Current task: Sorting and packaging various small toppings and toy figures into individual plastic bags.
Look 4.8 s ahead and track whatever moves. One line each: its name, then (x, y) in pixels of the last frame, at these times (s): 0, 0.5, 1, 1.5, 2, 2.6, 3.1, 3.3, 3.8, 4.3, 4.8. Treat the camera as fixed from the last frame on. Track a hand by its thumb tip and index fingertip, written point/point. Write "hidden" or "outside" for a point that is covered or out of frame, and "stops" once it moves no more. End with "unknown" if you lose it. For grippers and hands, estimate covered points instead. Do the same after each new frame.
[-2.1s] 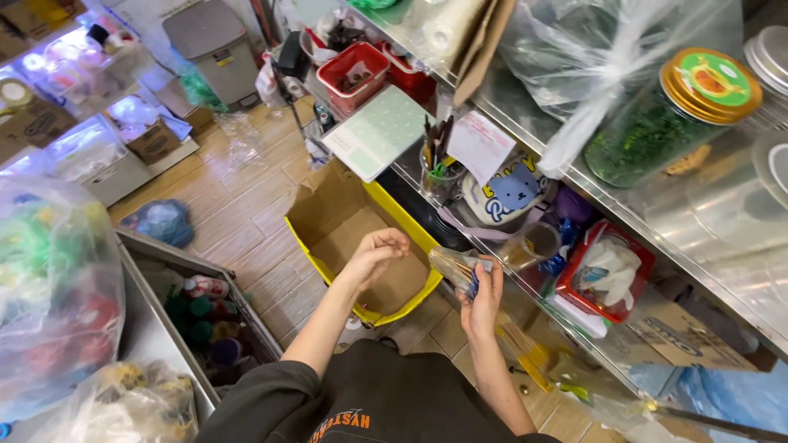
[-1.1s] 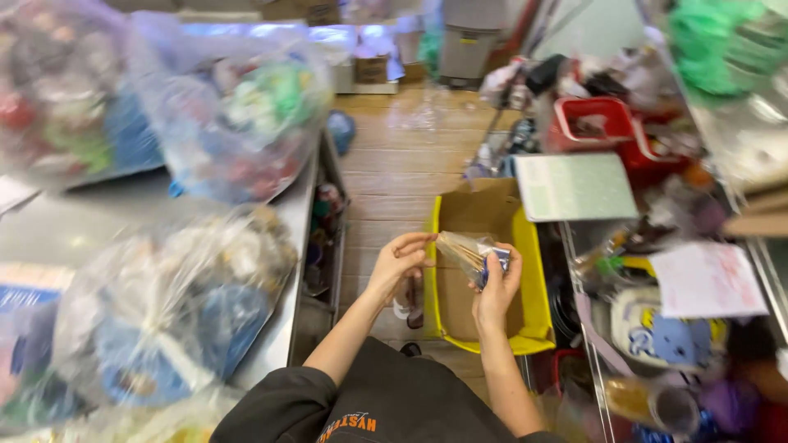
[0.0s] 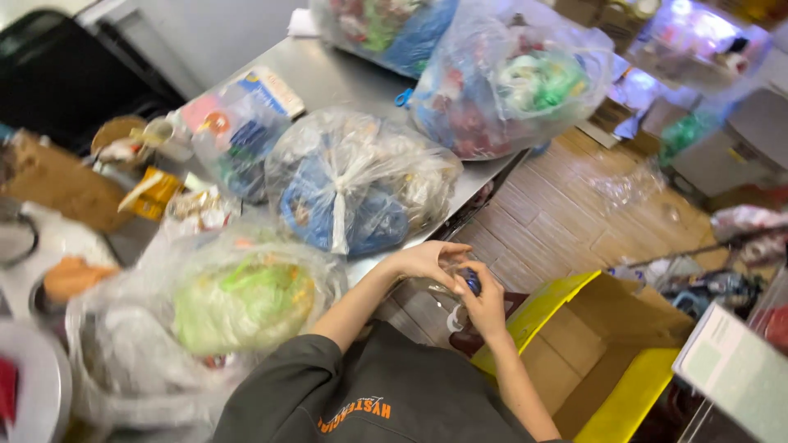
packet of blue-tipped wooden picks: (463, 278) (465, 322) (371, 389) outside outside outside outside outside outside outside outside
left hand: (458, 289)/(470, 246) (444, 364)/(410, 301) outside/(333, 438) outside outside outside outside outside outside outside outside
right hand: (457, 278)/(464, 268) (468, 309)/(454, 320) (361, 405)/(360, 390) outside outside outside outside outside outside outside outside

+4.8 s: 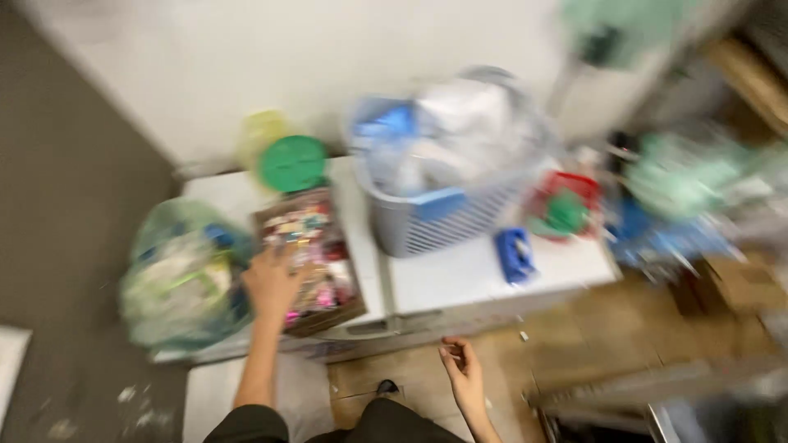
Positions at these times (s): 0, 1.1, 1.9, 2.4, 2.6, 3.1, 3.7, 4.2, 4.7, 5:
left hand: (309, 266)/(290, 244) outside outside outside unknown
right hand: (443, 351)/(444, 341) outside outside unknown

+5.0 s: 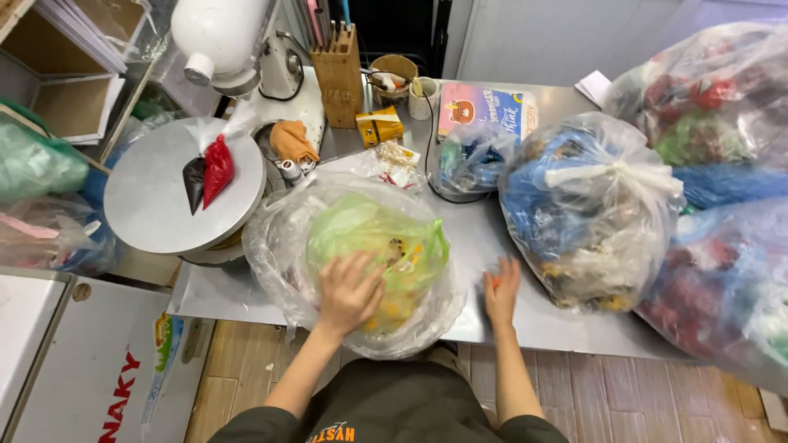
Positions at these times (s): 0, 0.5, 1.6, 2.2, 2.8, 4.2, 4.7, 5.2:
light green plastic bag: (376, 261) (376, 255) (382, 278) (380, 292) (386, 274) (465, 215) (471, 184) (467, 160)
wrapped orange and black toy: (494, 282) (473, 263) stops
wrapped yellow and black toy vehicle: hidden hidden (441, 251) (490, 230) stops
bunch of wrapped yellow construction toys: (394, 281) (394, 281) (394, 281) (394, 281) (394, 281) (463, 246) (451, 223) (440, 203)
left hand: (381, 283)/(380, 266) (380, 260)/(390, 195) (355, 201)/(360, 181) (390, 244)/(397, 210) (342, 218)/(343, 191) (452, 222)/(446, 193) (441, 147)/(435, 143) (454, 76)/(442, 80)
right hand: (490, 271)/(511, 260) (412, 303)/(421, 313) (430, 284)/(450, 241) (382, 253)/(378, 230) (498, 219)/(508, 206) (510, 268)/(510, 264) (510, 175)/(514, 186) (506, 162)/(524, 139)

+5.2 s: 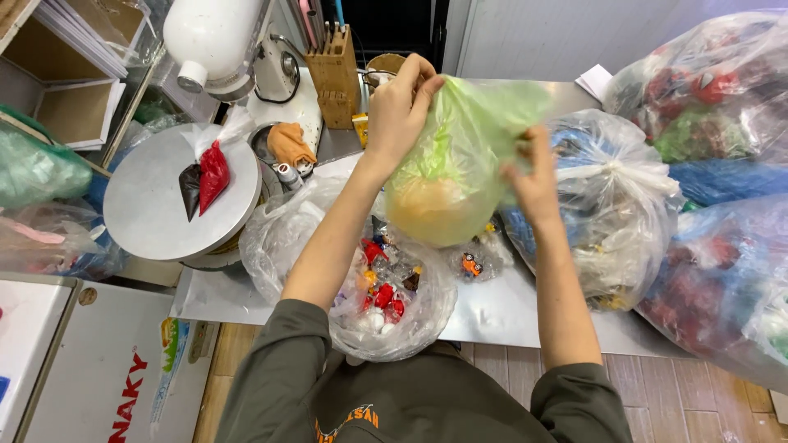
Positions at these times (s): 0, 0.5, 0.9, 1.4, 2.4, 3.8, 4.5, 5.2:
light green plastic bag: (458, 160) (528, 110) (468, 169) (393, 143) (211, 290) (245, 289) stops
bunch of wrapped yellow construction toys: (433, 203) (414, 221) (414, 221) (414, 221) (414, 221) (420, 212) (431, 215) (431, 215)
left hand: (440, 75)/(429, 79) (471, 199)/(440, 90) (460, 177)/(462, 148) (374, 137)/(373, 128) (222, 315)/(206, 294) (393, 268)/(388, 245) (401, 252)/(397, 247) (428, 252)/(425, 248)
right hand: (497, 161)/(516, 136) (570, 116)/(600, 88) (460, 196)/(457, 170) (411, 195)/(440, 138) (435, 242)/(431, 221) (446, 263)/(443, 255) (482, 280)/(498, 261) (468, 272)/(487, 252)

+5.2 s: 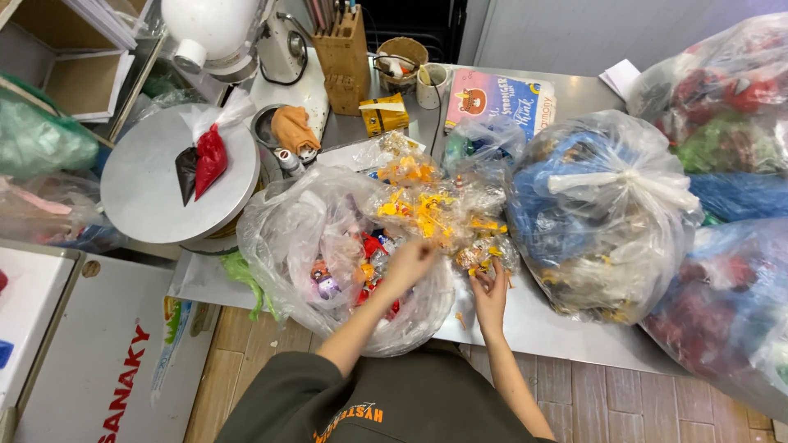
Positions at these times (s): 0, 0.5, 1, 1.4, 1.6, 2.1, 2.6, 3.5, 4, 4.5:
small clear bag of pastel figures: (323, 261) (323, 261) (323, 261) (323, 261) (312, 266) (309, 235) (324, 230) (328, 250) stops
clear packet of white balls: (368, 320) (368, 320) (368, 320) (368, 320) (368, 320) (368, 320) (368, 320) (368, 320) (365, 299) (266, 217)
left hand: (433, 254)/(430, 249) (389, 214)/(390, 217) (362, 187)/(364, 194) (333, 252)/(330, 239) (330, 299)/(327, 255) (270, 242)/(269, 232) (302, 232)/(290, 217) (381, 321)/(368, 280) (351, 304)/(344, 296) (241, 231)/(229, 230)
right hand: (472, 277)/(494, 258) (455, 311)/(460, 307) (463, 281)/(471, 277) (464, 289)/(470, 283) (441, 305)/(459, 287) (372, 314)/(368, 296) (375, 282)/(365, 263) (395, 365)/(395, 358) (385, 352)/(393, 310) (393, 304)/(397, 264)

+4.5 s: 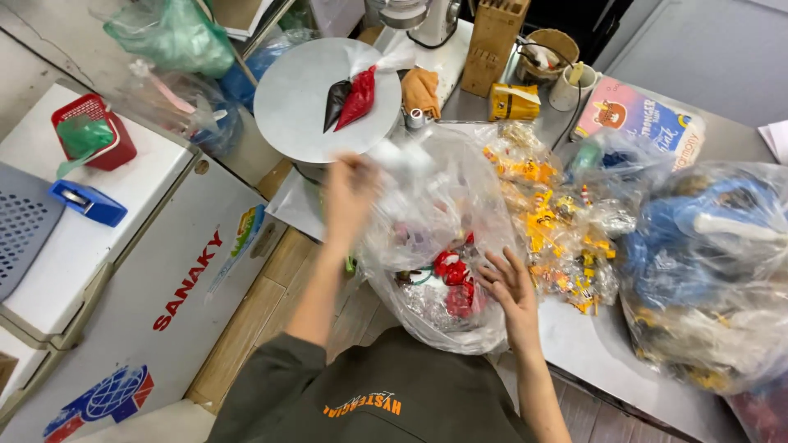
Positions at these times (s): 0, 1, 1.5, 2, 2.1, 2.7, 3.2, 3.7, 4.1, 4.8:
large open clear bag of toy figures: (437, 240) (416, 234) (421, 242) (361, 215) stops
clear packet of white balls: (400, 162) (284, 109) stops
empty translucent plastic bag: hidden hidden hidden hidden hidden hidden outside outside outside (53, 230)
left hand: (379, 168)/(365, 164) (461, 258)/(467, 206) (449, 215)/(434, 191) (229, 307)/(216, 305) (162, 349)/(149, 351) (25, 426)/(14, 428) outside outside outside outside
right hand: (493, 284)/(505, 247) (411, 284)/(418, 257) (451, 304)/(450, 281) (286, 294)/(277, 282) (229, 314)/(217, 301) outside outside outside outside (134, 195)/(137, 196)

